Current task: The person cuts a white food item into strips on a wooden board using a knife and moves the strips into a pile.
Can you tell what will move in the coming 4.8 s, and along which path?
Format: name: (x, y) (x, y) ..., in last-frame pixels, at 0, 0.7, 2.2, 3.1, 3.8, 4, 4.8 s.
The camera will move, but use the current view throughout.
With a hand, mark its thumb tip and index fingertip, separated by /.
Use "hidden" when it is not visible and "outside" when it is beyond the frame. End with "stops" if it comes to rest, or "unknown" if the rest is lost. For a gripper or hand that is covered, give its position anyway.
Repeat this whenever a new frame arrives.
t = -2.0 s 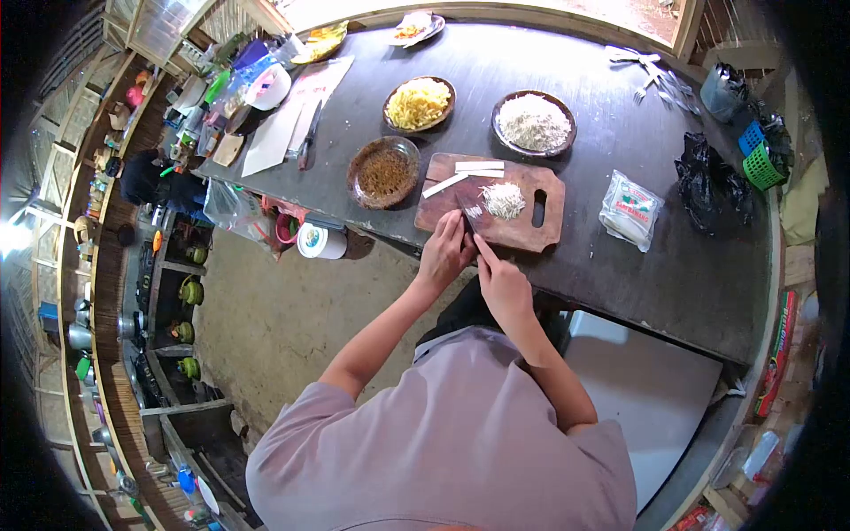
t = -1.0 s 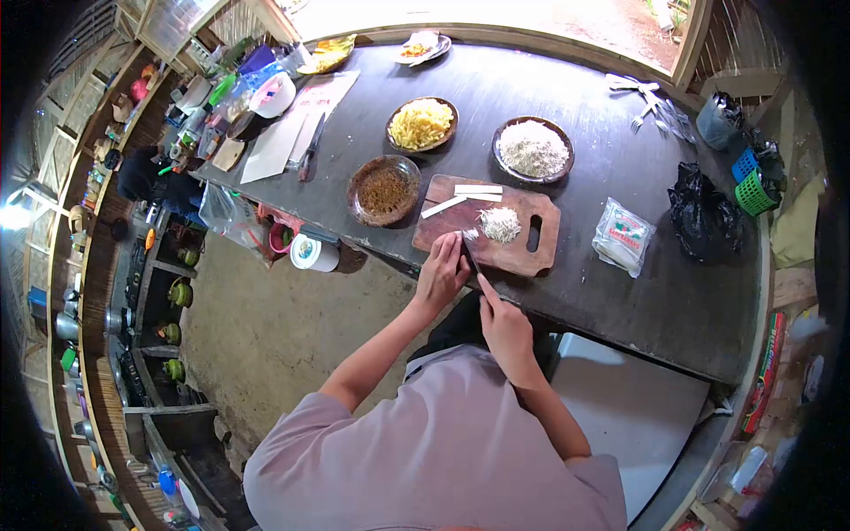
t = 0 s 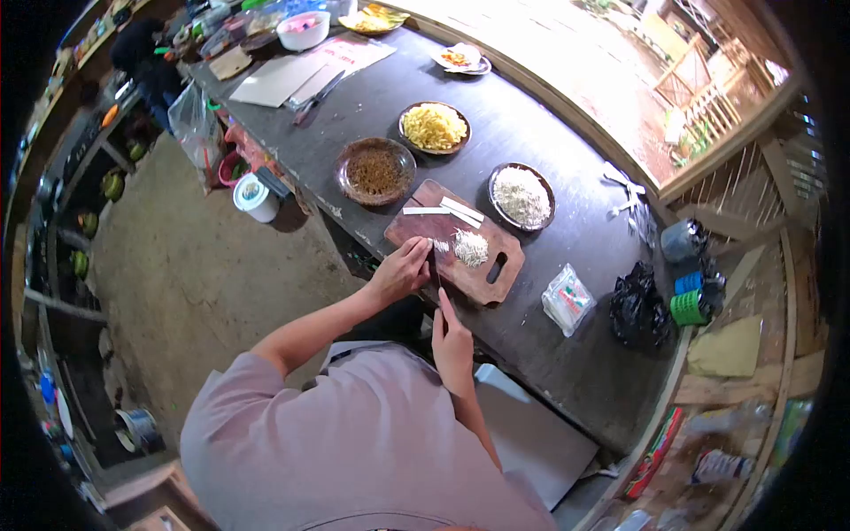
dark-bladed kitchen knife: (437, 279) (431, 263) (431, 261) (434, 275) (434, 269) (437, 282) (435, 277)
right hand: (437, 308)/(442, 285) (430, 288)/(435, 268) (432, 291)/(436, 269) (435, 301)/(439, 279) (437, 297)/(441, 279) (441, 311)/(445, 292) (440, 304)/(443, 283)

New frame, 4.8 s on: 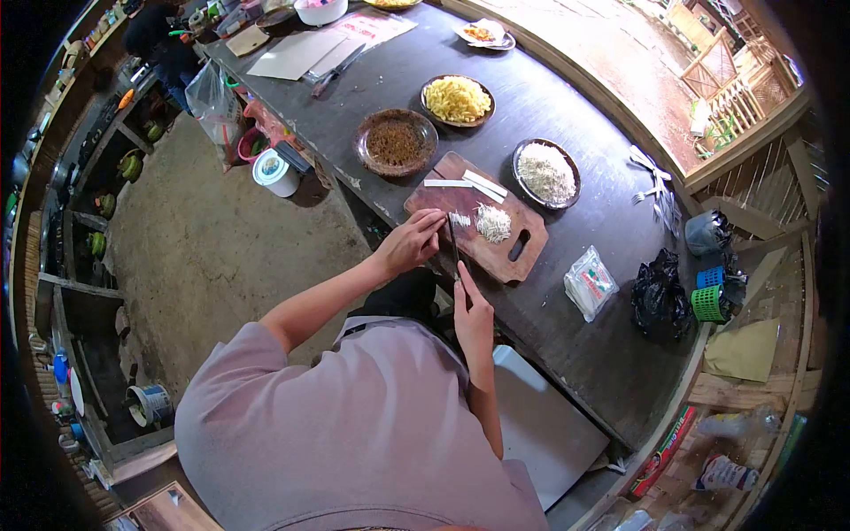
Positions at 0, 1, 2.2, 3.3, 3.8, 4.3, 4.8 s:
dark-bladed kitchen knife: (456, 251) (455, 254) (472, 247) (451, 252) (474, 260) (466, 256) (465, 248)
long flat white food slice: (448, 183) (448, 183) (450, 183) (451, 191) (457, 217) (448, 220) (448, 220)
left hand: (434, 234)/(443, 215) (436, 234)/(442, 213) (430, 193)/(432, 184) (438, 190)/(450, 175) (442, 228)/(454, 211) (455, 241)/(464, 214) (455, 243)/(463, 214)
right hand: (459, 279)/(463, 258) (455, 286)/(460, 265) (471, 277)/(474, 259) (459, 287)/(462, 266) (465, 287)/(484, 272) (457, 285)/(471, 260) (460, 277)/(470, 254)

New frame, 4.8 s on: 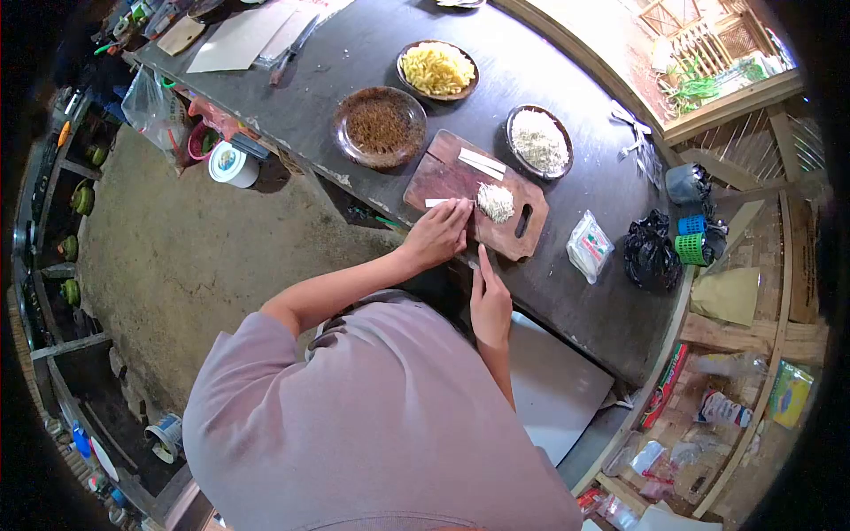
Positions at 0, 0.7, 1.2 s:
right hand: (476, 267)/(483, 242) (474, 279)/(481, 253) (475, 283)/(480, 259)

